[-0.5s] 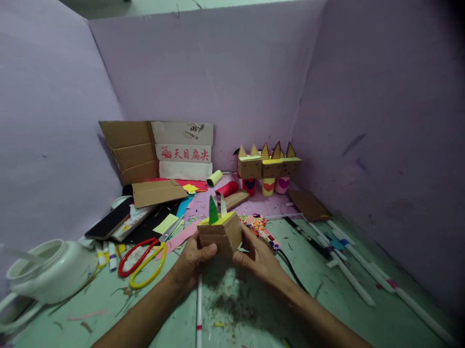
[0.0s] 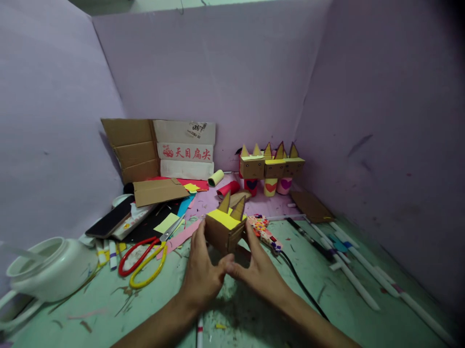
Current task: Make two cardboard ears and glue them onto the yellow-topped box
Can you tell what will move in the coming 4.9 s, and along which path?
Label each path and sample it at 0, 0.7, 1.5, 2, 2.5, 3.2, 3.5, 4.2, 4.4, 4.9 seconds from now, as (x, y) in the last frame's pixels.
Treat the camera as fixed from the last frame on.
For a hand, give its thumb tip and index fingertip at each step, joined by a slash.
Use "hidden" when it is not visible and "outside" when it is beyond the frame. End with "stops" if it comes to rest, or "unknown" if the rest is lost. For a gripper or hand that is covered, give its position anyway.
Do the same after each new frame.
yellow-topped cardboard box with ears: (226, 230) (225, 239) (191, 215) (221, 239) (223, 242) (226, 248) (226, 248) (226, 248) (226, 248) (220, 241)
white marker with blue band: (372, 269) (372, 269) (372, 269) (372, 269) (357, 256) (264, 339) (266, 343) (293, 253) (280, 236) (261, 247)
white marker cap: hidden hidden hidden hidden hidden (245, 320) (248, 328) (181, 241) (179, 245) (172, 256)
left hand: (229, 252)/(206, 220) (222, 247)/(220, 221) (195, 224)/(192, 208) (225, 247)/(211, 224) unknown

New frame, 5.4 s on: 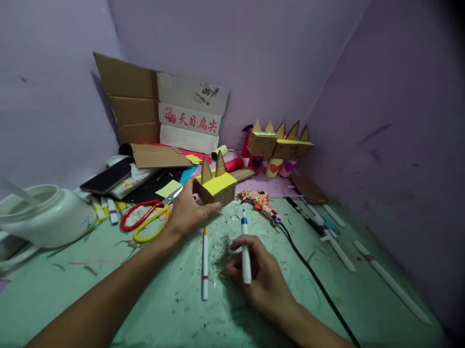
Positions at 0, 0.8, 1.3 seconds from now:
yellow-topped cardboard box with ears: (217, 189) (236, 212) (235, 205)
white marker with blue band: (246, 251) (286, 203) (263, 192)
left hand: (221, 204)/(205, 178) (233, 216)/(231, 201) (236, 211)/(233, 194)
right hand: (232, 270)/(234, 251) (267, 206)/(277, 201) (249, 205)/(256, 197)

